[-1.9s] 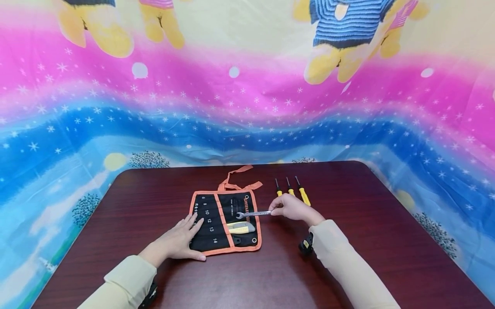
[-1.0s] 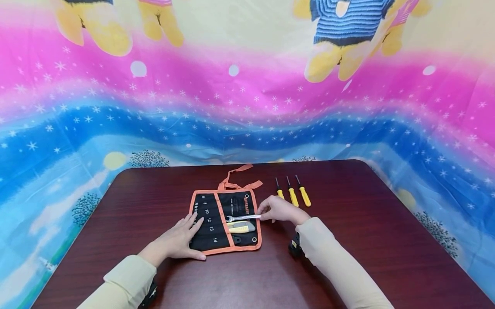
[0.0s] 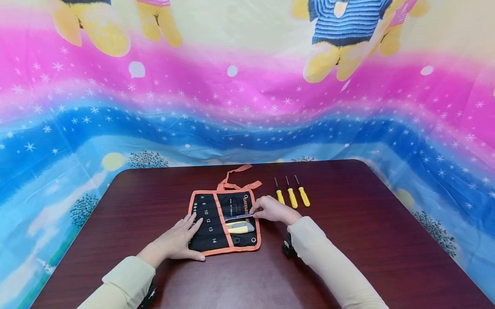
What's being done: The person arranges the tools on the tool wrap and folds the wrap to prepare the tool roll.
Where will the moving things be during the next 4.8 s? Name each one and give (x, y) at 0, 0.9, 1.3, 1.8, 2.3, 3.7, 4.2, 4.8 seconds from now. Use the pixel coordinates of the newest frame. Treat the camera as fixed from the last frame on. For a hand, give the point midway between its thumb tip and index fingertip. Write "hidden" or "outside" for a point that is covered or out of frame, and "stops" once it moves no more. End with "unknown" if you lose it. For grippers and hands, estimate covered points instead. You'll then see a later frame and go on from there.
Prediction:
silver combination wrench: (238, 218) (230, 218) stops
right hand: (253, 216) (238, 218) (234, 219) (231, 220) (231, 219) (281, 180) (298, 183) (304, 191)

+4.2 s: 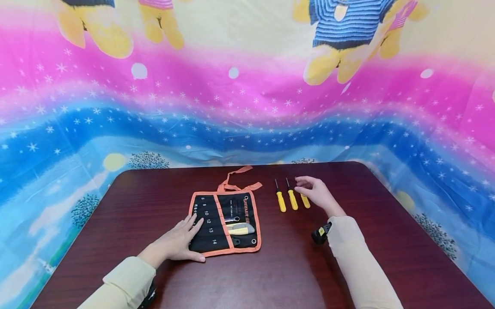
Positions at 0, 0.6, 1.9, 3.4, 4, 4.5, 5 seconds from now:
yellow-handled screwdriver: (303, 197) (303, 197) (302, 194) (291, 179) (273, 177) (258, 185) (251, 198)
right hand: (298, 184) (304, 192) (309, 200) (302, 184) (285, 182) (271, 190) (264, 200)

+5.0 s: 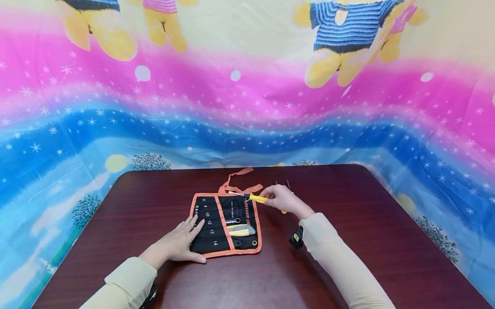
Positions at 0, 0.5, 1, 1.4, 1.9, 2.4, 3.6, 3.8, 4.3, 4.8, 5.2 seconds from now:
yellow-handled screwdriver: (253, 197) (248, 206) (246, 211) (244, 212) (239, 211) (231, 212) (229, 212) stops
right hand: (265, 201) (260, 209) (259, 212) (257, 213) (250, 208) (243, 209) (241, 210) (240, 210) (237, 210) (237, 210) (242, 199)

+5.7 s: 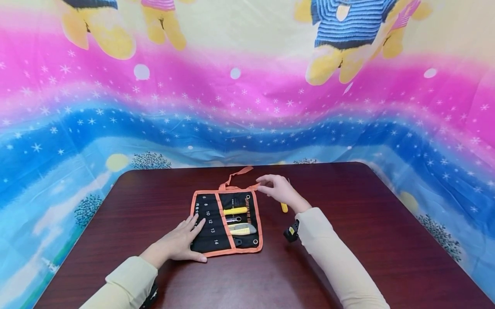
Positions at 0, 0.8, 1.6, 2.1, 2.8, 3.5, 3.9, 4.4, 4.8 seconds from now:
yellow-handled screwdriver: (293, 194) (293, 194) (293, 194) (293, 194) (293, 194) (297, 188) (297, 182) (288, 176) (270, 177)
right hand: (259, 185) (284, 183) (296, 190) (295, 196) (298, 199) (302, 193) (303, 187) (295, 182) (278, 183)

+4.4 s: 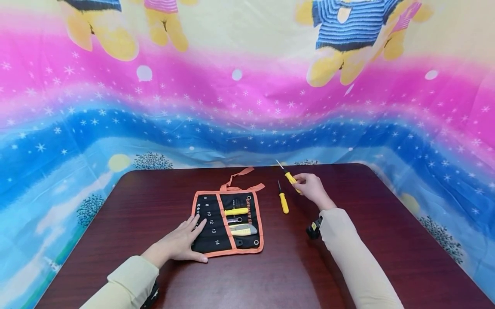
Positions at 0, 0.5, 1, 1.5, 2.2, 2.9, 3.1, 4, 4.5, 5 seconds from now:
yellow-handled screwdriver: (289, 177) (272, 178) (257, 184) (250, 195) (246, 203) (243, 203) (240, 203) (231, 204) (230, 205) (226, 205)
right hand: (295, 182) (279, 183) (266, 190) (259, 198) (256, 203) (253, 203) (250, 202) (240, 204) stops

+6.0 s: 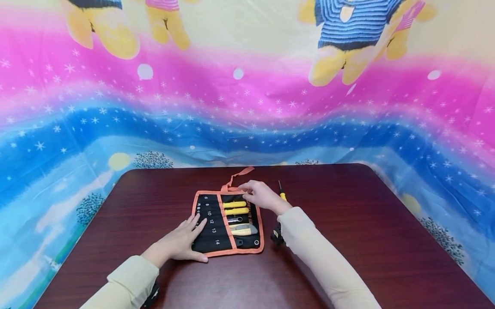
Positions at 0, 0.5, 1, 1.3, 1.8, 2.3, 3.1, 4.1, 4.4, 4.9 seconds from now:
yellow-handled screwdriver: (282, 196) (282, 196) (282, 196) (282, 196) (282, 196) (283, 197) (283, 197) (270, 184) (261, 185) (249, 193)
right hand: (242, 193) (257, 183) (273, 182) (280, 186) (286, 193) (286, 198) (287, 201) (280, 192) (272, 192) (260, 195)

